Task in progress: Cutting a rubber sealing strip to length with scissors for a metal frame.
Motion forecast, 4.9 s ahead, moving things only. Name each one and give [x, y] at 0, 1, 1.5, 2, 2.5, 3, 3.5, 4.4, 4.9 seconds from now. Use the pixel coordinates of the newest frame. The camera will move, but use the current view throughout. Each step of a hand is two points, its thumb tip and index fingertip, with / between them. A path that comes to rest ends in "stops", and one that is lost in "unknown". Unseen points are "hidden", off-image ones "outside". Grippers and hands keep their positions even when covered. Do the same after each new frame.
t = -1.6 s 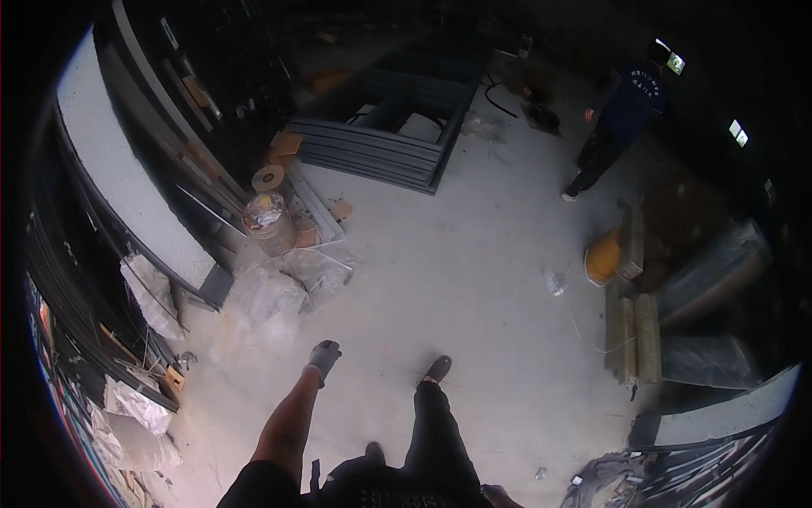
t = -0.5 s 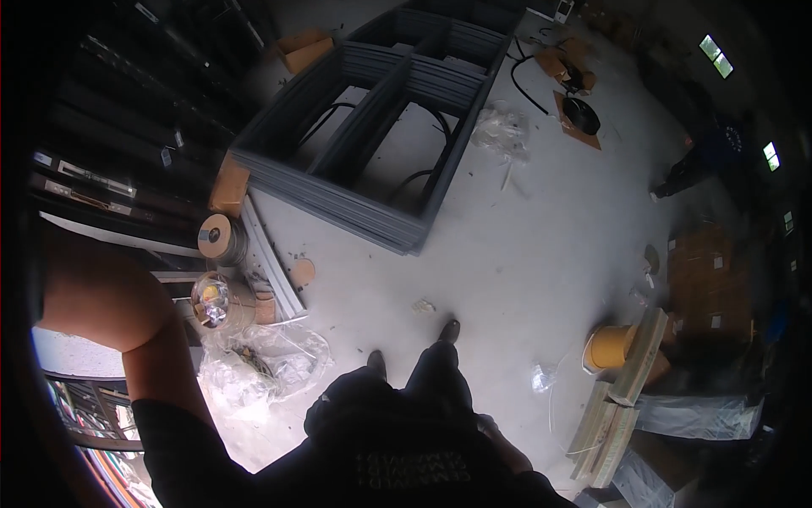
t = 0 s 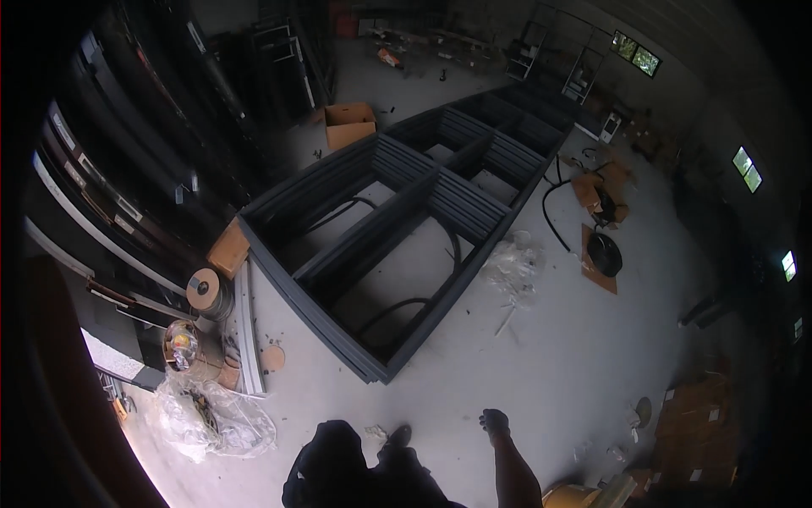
right hand: [482, 415]/[478, 418] [456, 405]/[457, 411] [526, 350]/[523, 354] [550, 349]/[547, 355] [565, 315]/[561, 318] [596, 300]/[594, 303] [596, 225]/[595, 229] [590, 309]/[585, 309] [614, 329]/[612, 328]

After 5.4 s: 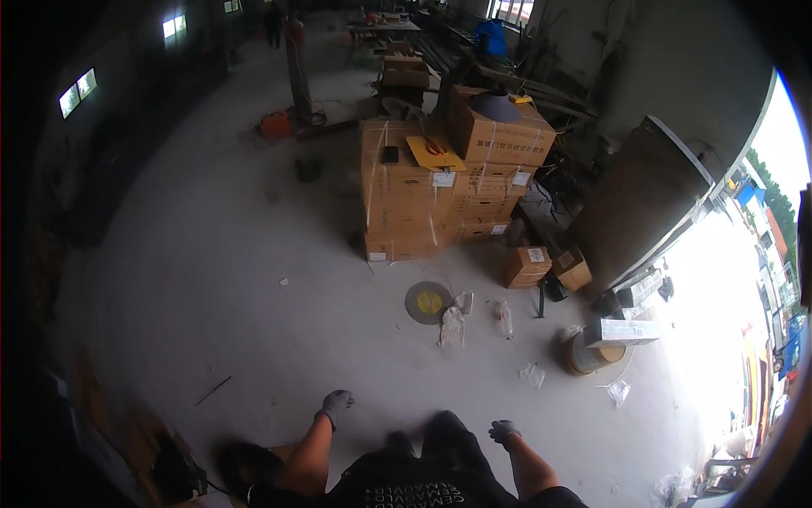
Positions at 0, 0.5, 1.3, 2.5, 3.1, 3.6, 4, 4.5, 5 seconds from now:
yellow clipboard: [434, 152] [434, 152] [434, 152] [432, 153] [434, 145] [435, 150] [443, 180] [451, 328] [501, 407]
red and yellow handled scissors: [431, 144] [431, 144] [431, 144] [433, 144] [436, 140] [439, 144] [446, 177] [458, 321] [505, 401]
left hand: [349, 396]/[351, 399] [323, 399]/[323, 397] [397, 167]/[384, 159] [404, 165]/[396, 153] [418, 158]/[407, 149] [423, 155]/[431, 164] [434, 187]/[445, 195] [460, 278]/[466, 295] [541, 364]/[535, 378]
right hand: [486, 431]/[485, 434] [464, 327]/[462, 332] [443, 200]/[439, 205] [447, 190]/[447, 193] [459, 210]/[463, 220] [445, 220]/[447, 230] [420, 256]/[438, 265] [376, 315]/[387, 317] [418, 339]/[413, 344]

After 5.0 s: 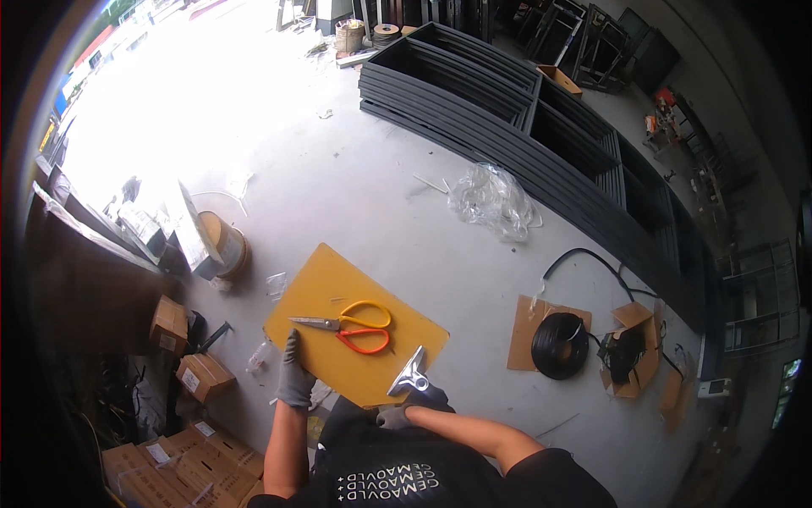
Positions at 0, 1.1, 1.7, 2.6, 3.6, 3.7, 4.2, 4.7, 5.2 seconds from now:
yellow clipboard: [355, 326] [473, 152] [521, 185] [499, 261] [511, 220] [500, 200] [439, 120] [432, 57] [460, 67]
red and yellow handled scissors: [345, 326] [488, 139] [551, 193] [538, 285] [605, 224] [603, 170] [542, 109] [552, 113] [530, 131]
long black rubber strip: [586, 251] [586, 251] [586, 251] [563, 256] [595, 228] [601, 189] [565, 111] [583, 99] [563, 86]
left hand: [293, 336]/[307, 326] [447, 130]/[454, 138] [522, 156]/[520, 166] [521, 211]/[514, 224] [505, 187]/[504, 197] [490, 175]/[490, 184] [432, 97]/[439, 106] [430, 46]/[429, 49] [463, 53]/[459, 60]
right hand: [376, 434]/[379, 429] [509, 166]/[506, 159] [547, 194]/[553, 197] [541, 276]/[544, 283] [600, 217]/[600, 220] [598, 167]/[596, 169] [538, 108]/[536, 110] [551, 108]/[547, 109] [529, 113]/[527, 115]

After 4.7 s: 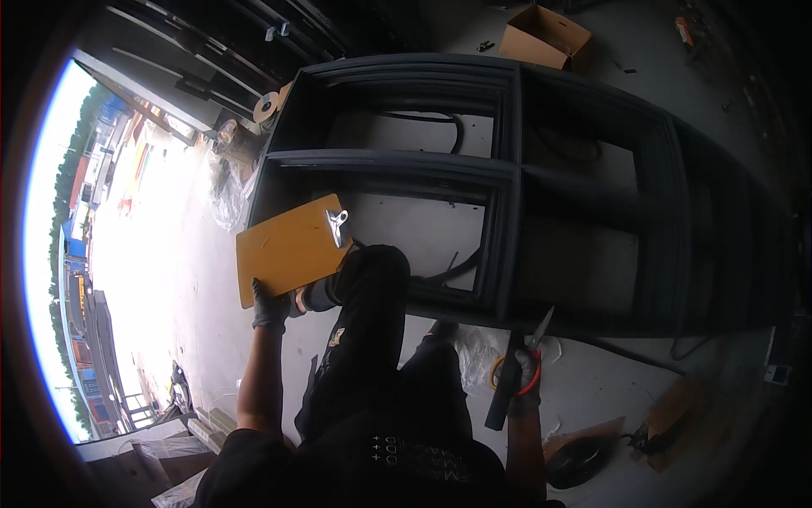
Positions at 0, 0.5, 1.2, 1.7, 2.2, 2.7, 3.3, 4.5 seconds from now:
yellow clipboard: [293, 249] [359, 194] [397, 167] [415, 146] [432, 129] [405, 135] [374, 142] [404, 178]
red and yellow handled scissors: [529, 354] [495, 366] [449, 321] [344, 277] [345, 263] [484, 26] [458, 118] [398, 258]
long black rubber strip: [603, 348] [550, 306] [534, 279] [449, 316] [452, 320] [580, 151] [521, 84] hidden
left hand: [264, 281]/[271, 270] [336, 186]/[342, 192] [390, 162]/[392, 161] [421, 139]/[424, 136] [437, 132]/[443, 134] [402, 133]/[409, 133] [369, 150]/[369, 149] [455, 153]/[454, 151]
right hand: [523, 351]/[514, 357] [480, 359]/[475, 370] [433, 301]/[441, 300] [359, 276]/[360, 274] [360, 267]/[366, 267] [482, 30]/[497, 29] [463, 107]/[464, 116] [400, 247]/[399, 251]

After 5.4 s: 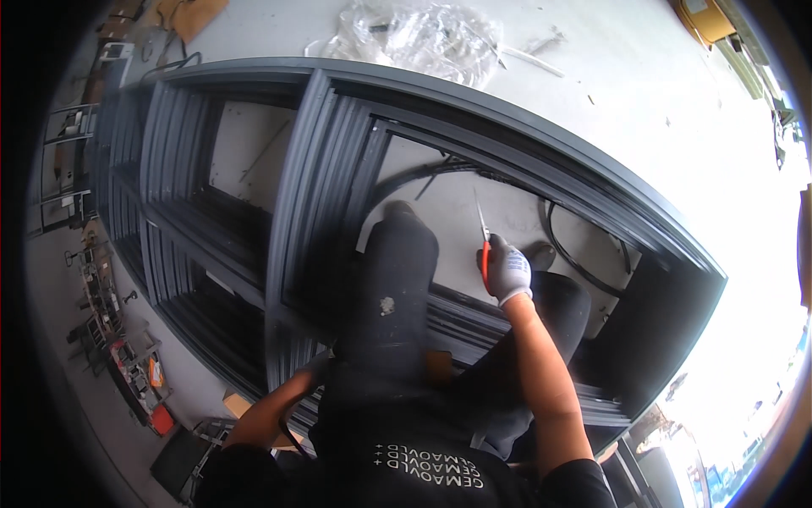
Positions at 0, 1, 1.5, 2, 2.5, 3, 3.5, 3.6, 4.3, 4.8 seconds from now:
red and yellow handled scissors: [486, 244] [507, 244] [487, 246] [516, 223] [507, 200] [495, 205] [485, 204] [488, 207] [480, 257] [448, 304]
short black rubber strip: hidden hidden hidden hidden [498, 187] hidden hidden hidden [495, 197] [418, 206]
left hand: [344, 356]/[350, 358] [259, 286]/[254, 284] [287, 236]/[270, 233] [288, 239]/[266, 235] [282, 245]/[268, 241] [280, 246]/[266, 243] [283, 247]/[265, 244] [286, 246]/[267, 243] [282, 232]/[252, 207] [431, 204]/[439, 187]
right hand: [484, 252]/[489, 246] [494, 251]/[504, 240] [486, 253]/[491, 256] [514, 233]/[525, 228] [506, 201]/[516, 198] [490, 214]/[504, 211] [479, 192]/[475, 209] [480, 194]/[476, 210] [467, 255]/[468, 261] [437, 320]/[427, 307]

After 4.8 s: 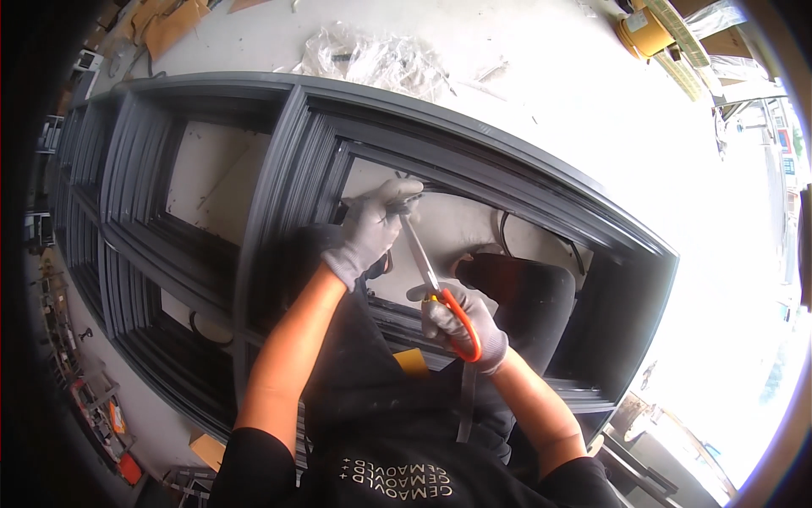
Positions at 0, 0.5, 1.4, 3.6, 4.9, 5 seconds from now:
red and yellow handled scissors: [439, 293] [528, 322] [434, 363] [344, 356] [496, 321] [480, 321]
short black rubber strip: [403, 206] [419, 232] [369, 299] [161, 235] [399, 325] [392, 325]
left hand: [412, 207]/[419, 191] [458, 203]/[473, 198] [374, 312]/[379, 316] [74, 170]/[79, 160] [382, 364]/[380, 355] [377, 365]/[372, 357]
right hand: [431, 308]/[417, 301] [525, 356]/[495, 312] [419, 390]/[402, 349] [355, 364]/[349, 343] [488, 324]/[474, 312] [466, 327]/[454, 308]

